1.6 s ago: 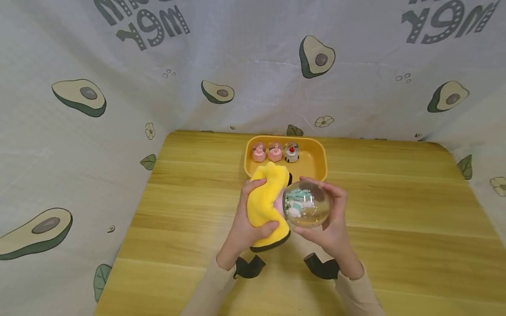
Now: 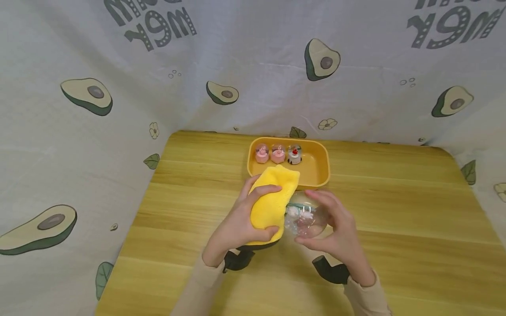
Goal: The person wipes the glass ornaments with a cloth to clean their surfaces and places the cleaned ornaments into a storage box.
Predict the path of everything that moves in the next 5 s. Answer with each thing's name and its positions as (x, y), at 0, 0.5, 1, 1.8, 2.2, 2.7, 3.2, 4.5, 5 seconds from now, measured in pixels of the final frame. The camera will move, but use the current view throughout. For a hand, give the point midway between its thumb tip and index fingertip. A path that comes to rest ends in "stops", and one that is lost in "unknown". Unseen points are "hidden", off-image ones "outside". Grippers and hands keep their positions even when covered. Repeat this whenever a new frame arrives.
yellow cleaning cloth with dark edge: (270, 205) (265, 202) (264, 206) (262, 205) (267, 209) (264, 206) (265, 209) (262, 204) (259, 203)
large glass snow globe with pink base: (301, 213) (296, 208) (296, 216) (291, 210) (297, 216) (295, 207) (296, 213) (293, 205) (288, 204)
left hand: (288, 212) (284, 206) (286, 202) (283, 207) (288, 213) (285, 206) (286, 211) (284, 205) (280, 203)
right hand: (311, 216) (307, 209) (306, 223) (302, 213) (305, 219) (304, 208) (303, 216) (301, 205) (301, 208)

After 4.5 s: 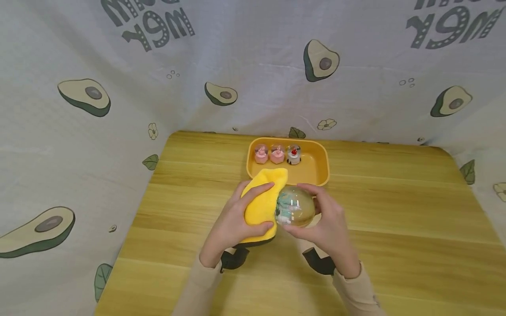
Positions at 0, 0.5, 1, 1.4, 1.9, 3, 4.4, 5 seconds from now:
yellow cleaning cloth with dark edge: (261, 205) (258, 204) (264, 210) (274, 205) (258, 207) (260, 210) (225, 210) (219, 227)
large glass snow globe with pink base: (292, 206) (287, 206) (294, 215) (304, 207) (300, 204) (299, 210) (321, 202) (321, 184)
left hand: (283, 207) (279, 204) (285, 210) (294, 209) (276, 205) (274, 201) (243, 209) (238, 224)
right hand: (300, 206) (300, 210) (302, 218) (311, 204) (320, 202) (317, 212) (337, 200) (336, 181)

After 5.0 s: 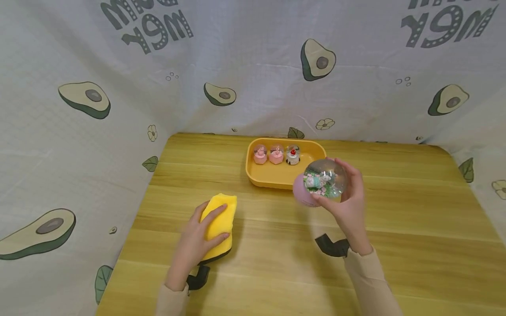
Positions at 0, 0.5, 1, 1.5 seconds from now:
yellow cleaning cloth with dark edge: (219, 226) (241, 241) stops
large glass snow globe with pink base: (319, 183) (315, 171) (314, 162) hidden
left hand: (237, 223) (265, 243) (267, 246) unknown
right hand: (334, 179) (329, 165) (327, 154) unknown

